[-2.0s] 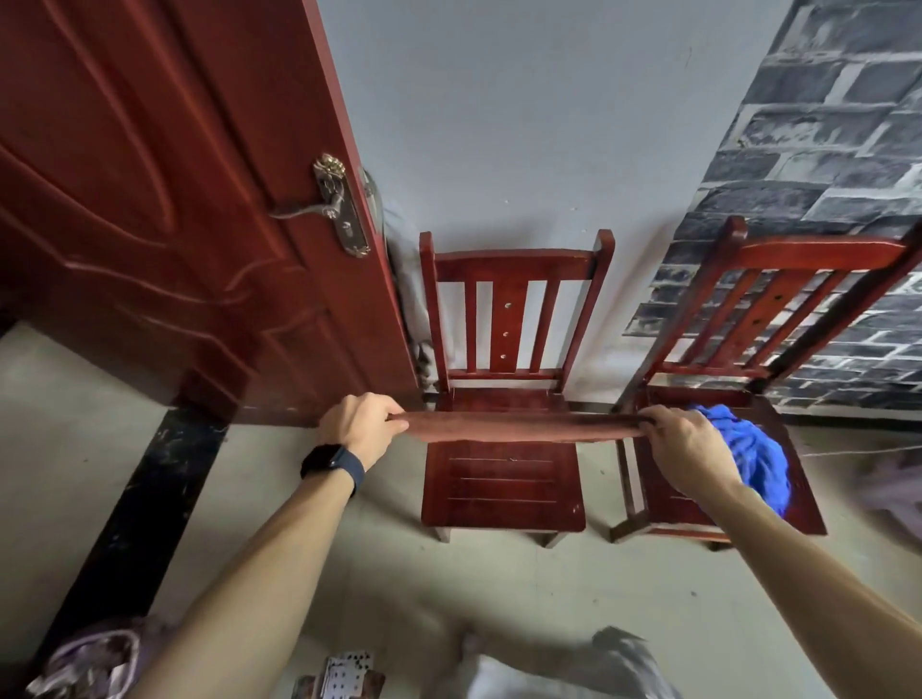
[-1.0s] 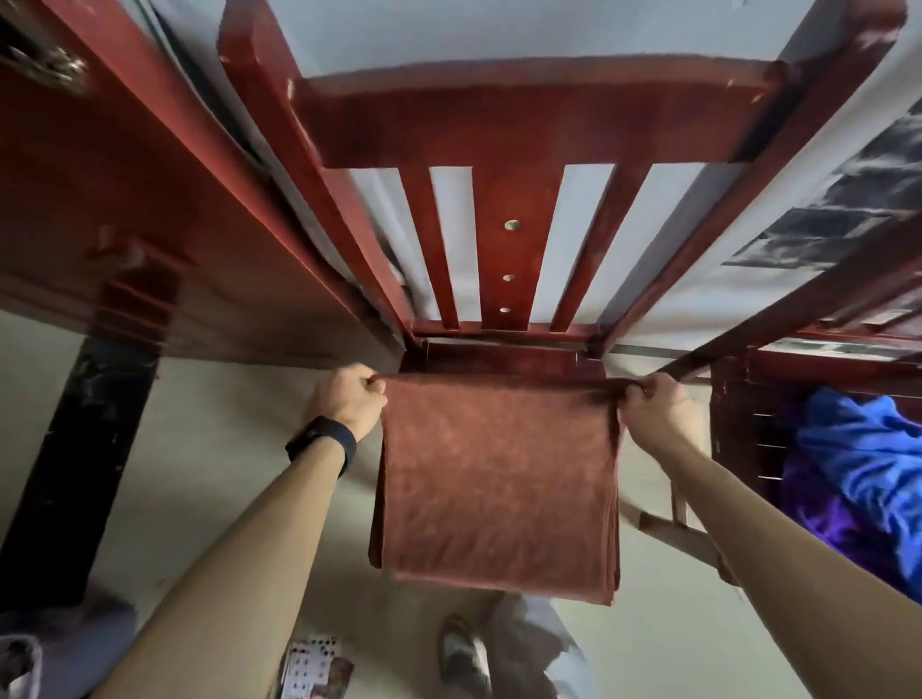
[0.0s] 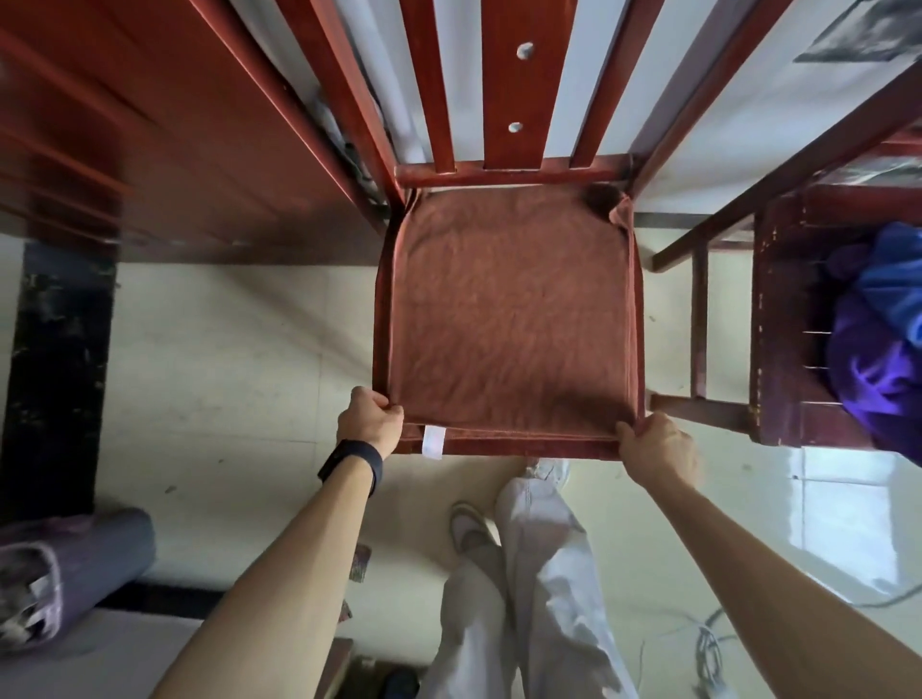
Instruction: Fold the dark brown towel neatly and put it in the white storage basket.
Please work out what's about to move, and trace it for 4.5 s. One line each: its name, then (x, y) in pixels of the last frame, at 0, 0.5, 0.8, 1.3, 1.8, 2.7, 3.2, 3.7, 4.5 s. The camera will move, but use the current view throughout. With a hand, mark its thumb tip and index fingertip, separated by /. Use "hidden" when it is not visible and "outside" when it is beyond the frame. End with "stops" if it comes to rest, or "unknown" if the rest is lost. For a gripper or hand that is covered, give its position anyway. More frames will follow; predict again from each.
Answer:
dark brown towel: (511, 314) (512, 314) (516, 317) (515, 318) (515, 316) (545, 579) (530, 271) (534, 183) (503, 392)
left hand: (398, 406)/(389, 407) (396, 404)/(396, 412) (401, 416)/(397, 425) (410, 422)/(404, 445) (398, 421)/(383, 425) (56, 466)/(57, 421) (138, 192)/(90, 177) (243, 228)/(218, 223) (371, 378)/(370, 376)
right hand: (622, 423)/(638, 437) (634, 434)/(629, 438) (642, 430)/(638, 423) (629, 430)/(636, 438) (642, 435)/(644, 438) outside outside (908, 225)/(887, 217) (650, 394)/(650, 393)

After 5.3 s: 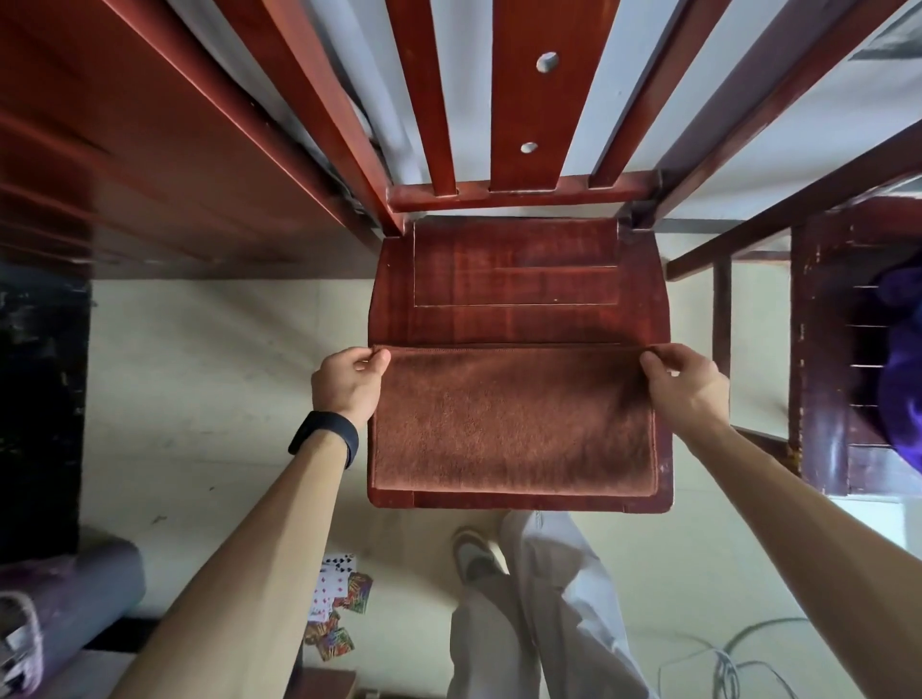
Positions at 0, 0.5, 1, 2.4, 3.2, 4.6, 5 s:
dark brown towel: (514, 419) (514, 418) (511, 387) (541, 462) (541, 384) stops
left hand: (382, 349)/(378, 357) (465, 405)/(437, 357) (476, 347)/(480, 289) (456, 568)/(457, 560) (471, 314)/(465, 331) (483, 363)/(445, 328) (484, 359)/(470, 356)
right hand: (652, 349)/(649, 347) (570, 402)/(588, 356) (588, 431)/(620, 379) (630, 602)/(630, 594) (619, 326)/(616, 329) (595, 370)/(640, 332) (590, 371)/(602, 365)

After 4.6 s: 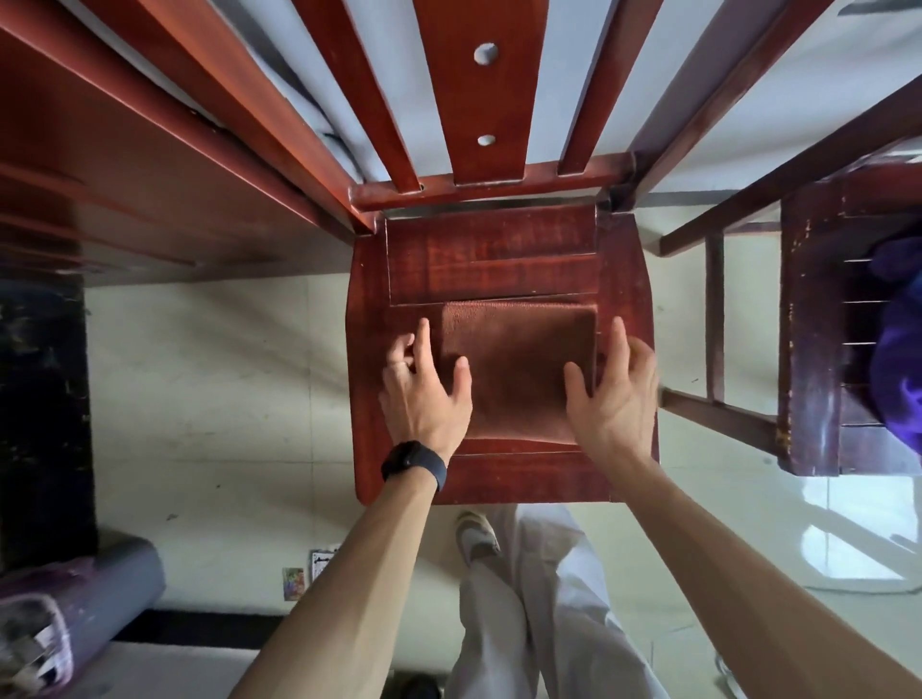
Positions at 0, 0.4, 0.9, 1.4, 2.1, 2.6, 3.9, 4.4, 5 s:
dark brown towel: (517, 370) (521, 374) (560, 408) hidden hidden hidden hidden hidden hidden
left hand: (461, 361)/(421, 328) (463, 357)/(450, 353) (477, 373)/(483, 355) unknown
right hand: (573, 364)/(619, 321) (570, 364)/(584, 355) (624, 402)/(616, 387) unknown

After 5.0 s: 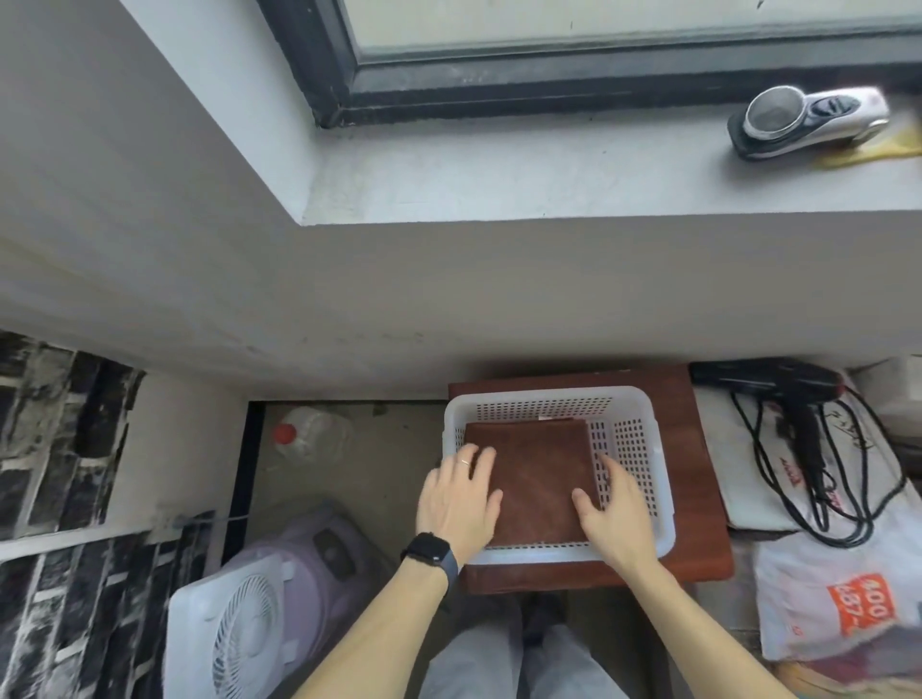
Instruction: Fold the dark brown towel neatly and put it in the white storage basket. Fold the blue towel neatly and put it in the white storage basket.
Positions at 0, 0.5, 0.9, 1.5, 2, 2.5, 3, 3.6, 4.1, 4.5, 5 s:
dark brown towel: (532, 481) (517, 467) (526, 464) (552, 504) hidden hidden hidden hidden hidden hidden hidden
left hand: (502, 494)/(490, 452) (512, 508)/(492, 424) (512, 503)/(494, 423) (404, 648)/(363, 602) unknown
right hand: (575, 489)/(596, 457) (541, 466)/(548, 428) (542, 463)/(547, 426) (487, 604)/(462, 586) unknown

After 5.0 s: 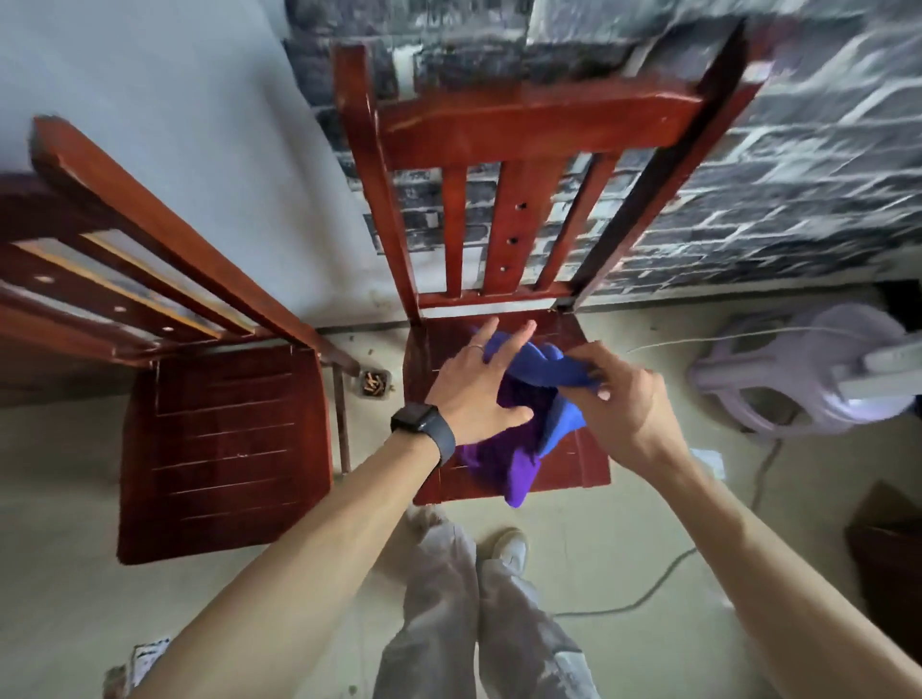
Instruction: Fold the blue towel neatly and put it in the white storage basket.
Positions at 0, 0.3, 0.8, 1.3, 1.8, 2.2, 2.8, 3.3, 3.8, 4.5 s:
blue towel: (547, 378) (570, 366) outside outside hidden outside outside hidden outside outside
left hand: (530, 410)/(530, 329) (625, 264)/(620, 236) unknown
right hand: (573, 394)/(564, 368) (782, 252)/(809, 190) (376, 428)/(450, 200) unknown

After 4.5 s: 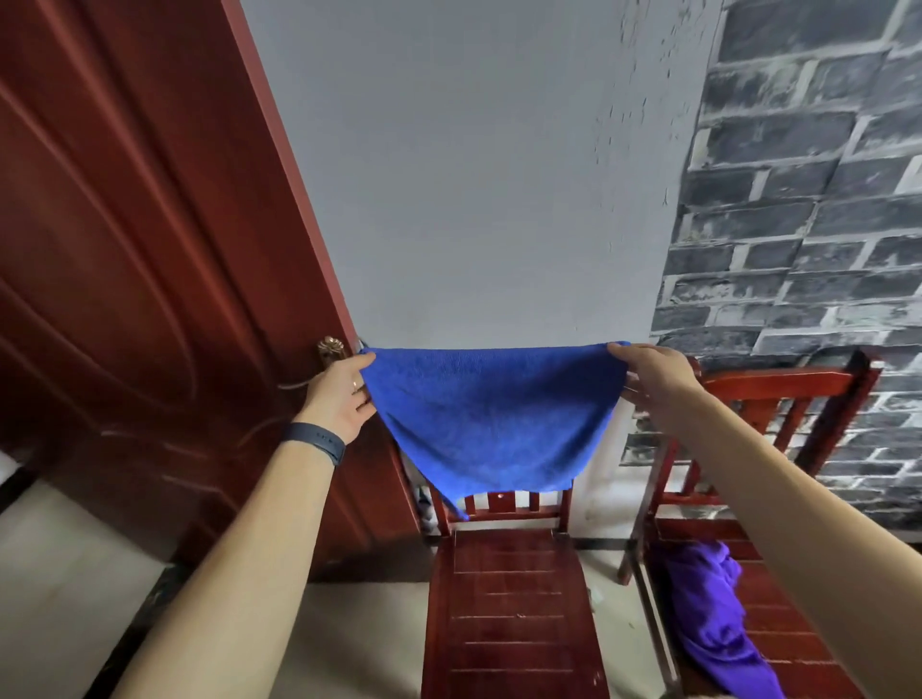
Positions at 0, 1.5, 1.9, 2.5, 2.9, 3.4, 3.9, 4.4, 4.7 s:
blue towel: (493, 418) (527, 414) (527, 464) (509, 583) (511, 633) (504, 612) (502, 588) stops
left hand: (376, 359)/(382, 356) (374, 357)/(383, 345) (398, 411)/(389, 388) (399, 556)/(411, 547) (394, 618)/(397, 621) (416, 564)/(413, 567) (436, 528)/(437, 527) (439, 649)/(427, 654) (438, 652)/(431, 660)
right hand: (609, 351)/(607, 354) (651, 334)/(648, 312) (643, 375)/(642, 354) (609, 610)/(601, 577) (623, 639)/(609, 615) (600, 591)/(599, 578) (572, 534)/(570, 528) (567, 654)/(587, 660) (570, 654)/(585, 655)

